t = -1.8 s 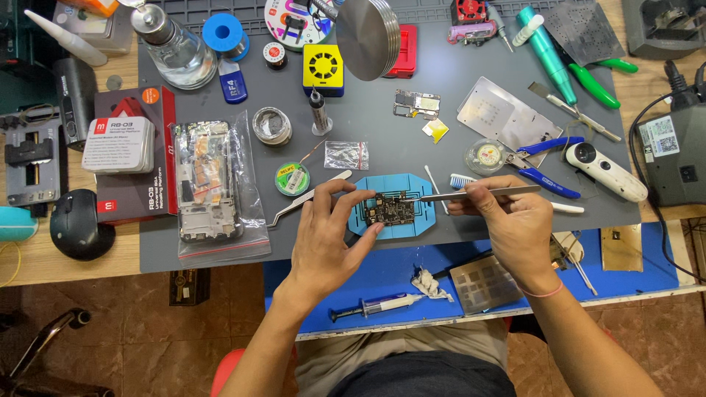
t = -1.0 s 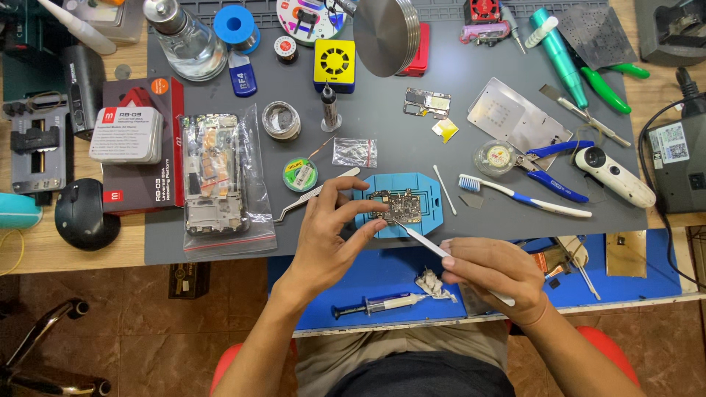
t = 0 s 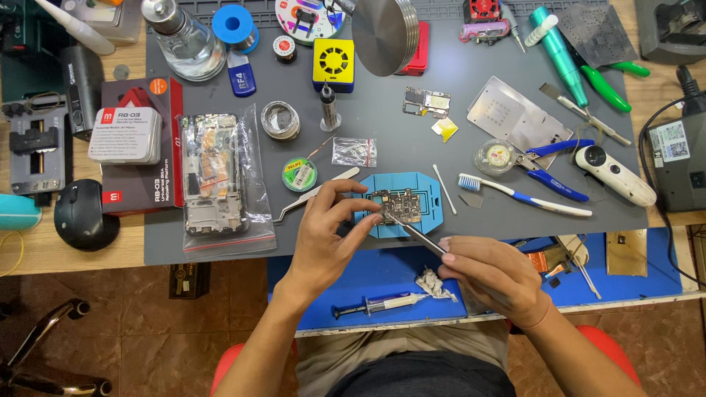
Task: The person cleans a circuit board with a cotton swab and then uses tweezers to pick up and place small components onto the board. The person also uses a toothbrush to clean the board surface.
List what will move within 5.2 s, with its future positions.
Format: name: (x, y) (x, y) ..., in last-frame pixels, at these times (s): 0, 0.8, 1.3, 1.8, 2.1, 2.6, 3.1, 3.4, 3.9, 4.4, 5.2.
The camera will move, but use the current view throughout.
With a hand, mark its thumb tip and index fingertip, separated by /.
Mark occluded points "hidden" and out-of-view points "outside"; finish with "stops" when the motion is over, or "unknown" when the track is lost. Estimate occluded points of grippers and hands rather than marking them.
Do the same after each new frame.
straight metal tweezers: (443, 255) (458, 262) (477, 235) (470, 219) (467, 215) (461, 210) (463, 209) (469, 233) (464, 242) (466, 240) (465, 161)
left hand: (379, 216)/(379, 210) (381, 219)/(379, 210) (378, 217)/(382, 211) (383, 218)/(389, 214) (383, 219)/(389, 214) (383, 220)/(387, 206) (385, 220)/(388, 214) (382, 218)/(385, 213) (382, 218)/(386, 212) (383, 219)/(386, 212) (391, 225)/(386, 195)
right hand: (449, 267)/(439, 253) (454, 265)/(452, 255) (464, 244)/(470, 229) (464, 223)/(464, 212) (463, 217)/(462, 208) (465, 208)/(463, 200) (466, 211)/(464, 203) (456, 241)/(468, 229) (454, 244)/(459, 236) (454, 241)/(459, 234) (459, 166)/(456, 161)

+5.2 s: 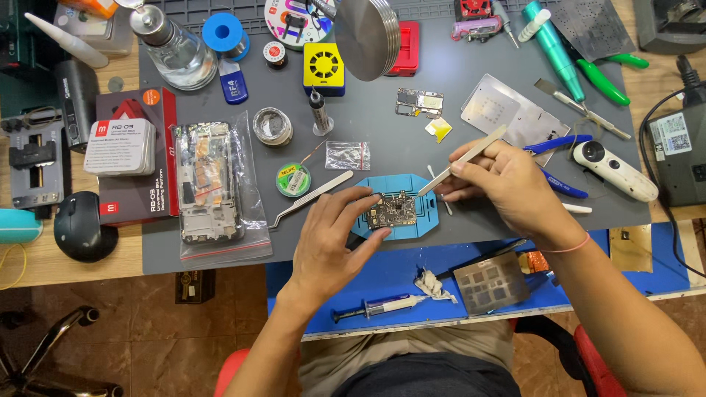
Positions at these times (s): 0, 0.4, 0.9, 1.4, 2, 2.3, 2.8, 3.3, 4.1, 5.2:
straight metal tweezers: (460, 161) (449, 160) (455, 166) (445, 160) (446, 159) (499, 146) (544, 220) (493, 247) (470, 228) (467, 229)
left hand: (386, 229)/(379, 199) (383, 226)/(382, 203) (377, 223)/(379, 205) (379, 226)/(379, 210) (380, 226)/(380, 211) (380, 227)/(377, 209) (380, 227)/(377, 207) (380, 227)/(380, 212) stops
right hand: (453, 166)/(451, 162) (441, 165)/(438, 159) (448, 171)/(445, 164) (440, 165)/(437, 159) (439, 164)/(436, 158) (500, 137)/(489, 145) (545, 218)/(509, 207) (480, 242)/(476, 232) (451, 222)/(446, 214) (447, 225)/(442, 219)

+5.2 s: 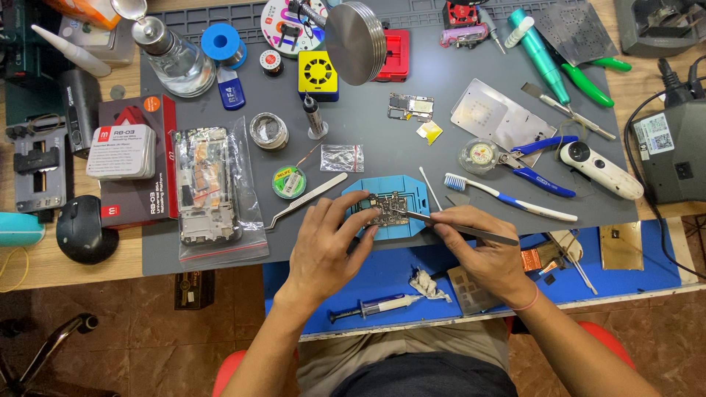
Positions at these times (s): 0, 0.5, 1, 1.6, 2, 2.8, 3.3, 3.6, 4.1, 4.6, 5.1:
straight metal tweezers: (457, 227) (456, 228) (457, 223) (459, 220) (459, 219) (495, 241) (402, 285) (415, 282) stops
metal-handled flat blade scraper: (569, 112) (569, 112) (569, 112) (569, 112) (569, 112) (569, 112) (569, 112) (569, 112) (569, 108) (553, 86) (460, 206)
left hand: (374, 225)/(377, 211) (375, 226)/(382, 213) (375, 231)/(387, 211) (376, 229)/(388, 210) (376, 229)/(388, 211) (382, 233)/(385, 212) stops
right hand: (437, 224)/(433, 217) (437, 223)/(432, 218) (438, 219)/(432, 211) (434, 215)/(429, 204) (434, 213)/(429, 204) (493, 234)/(475, 243) (411, 291)/(407, 279) (533, 232)/(532, 223) (591, 119)/(584, 117) (542, 85)/(550, 80) (415, 206)/(408, 198)

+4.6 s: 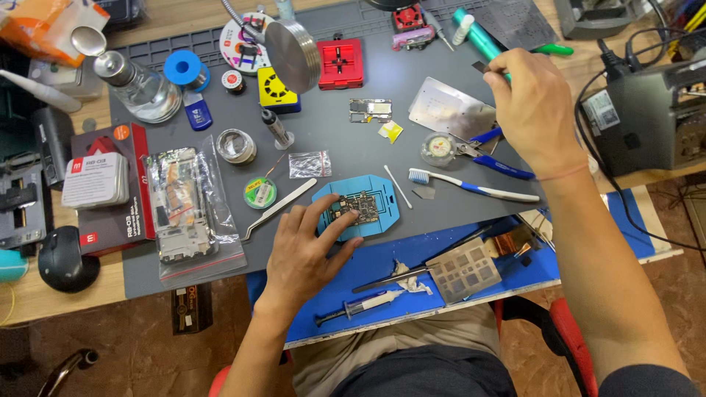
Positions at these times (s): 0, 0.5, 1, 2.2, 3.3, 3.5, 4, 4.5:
metal-handled flat blade scraper: (503, 77) (424, 198) (417, 200) stops
right hand: (490, 77)/(497, 71) (380, 202)/(372, 196) (376, 207)/(368, 205) stops

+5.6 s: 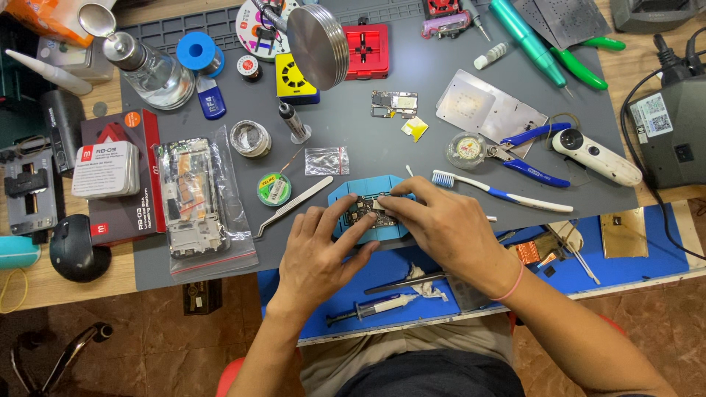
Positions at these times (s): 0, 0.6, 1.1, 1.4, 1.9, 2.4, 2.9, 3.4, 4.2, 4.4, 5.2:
metal-handled flat blade scraper: (437, 211) (469, 182) (439, 196) (434, 191) (433, 188) (433, 187) (431, 188) (434, 188) (431, 188) (446, 177) (429, 212)
left hand: (375, 241)/(375, 214) (372, 240)/(373, 216) (372, 240)/(373, 214) (372, 239)/(373, 214) (373, 240)/(372, 213) (374, 241)/(371, 214) (373, 239)/(372, 214) (373, 240)/(374, 213) (373, 239)/(374, 214) (374, 240)/(371, 216) (370, 241)/(354, 229)
right hand: (393, 209)/(386, 207) (420, 192)/(413, 192) (394, 206)/(388, 207) (391, 203)/(388, 207) (390, 201)/(389, 205) (389, 201)/(389, 203) (388, 200)/(387, 202) (388, 200)/(387, 202) (387, 200)/(384, 201) (399, 182)/(393, 178) (384, 238)/(374, 216)

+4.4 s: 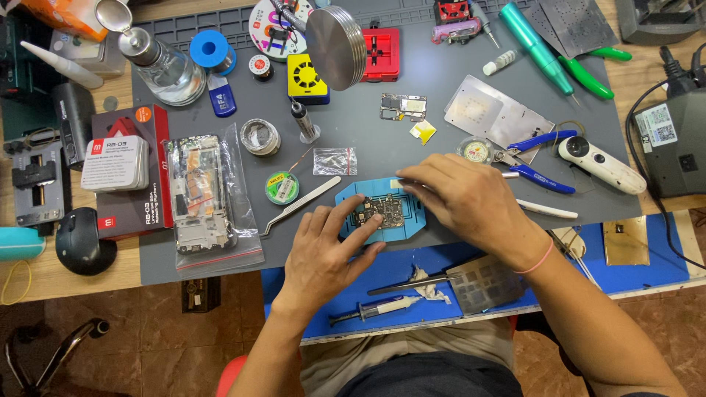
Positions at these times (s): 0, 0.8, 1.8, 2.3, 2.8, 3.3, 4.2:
metal-handled flat blade scraper: (455, 180) (436, 214) (467, 223) (487, 253) (444, 229) (470, 232) (501, 272)
left hand: (381, 241)/(379, 217) (376, 241)/(362, 229) (377, 241)/(362, 230) (378, 241)/(374, 217) (378, 242)/(369, 216) (378, 242)/(368, 218) (380, 243)/(369, 206)
right hand: (407, 183)/(402, 179) (391, 239)/(381, 216) (416, 234)/(408, 214) (444, 250)/(432, 240) (404, 232)/(390, 220) (422, 231)/(422, 226) (444, 275)/(465, 282)

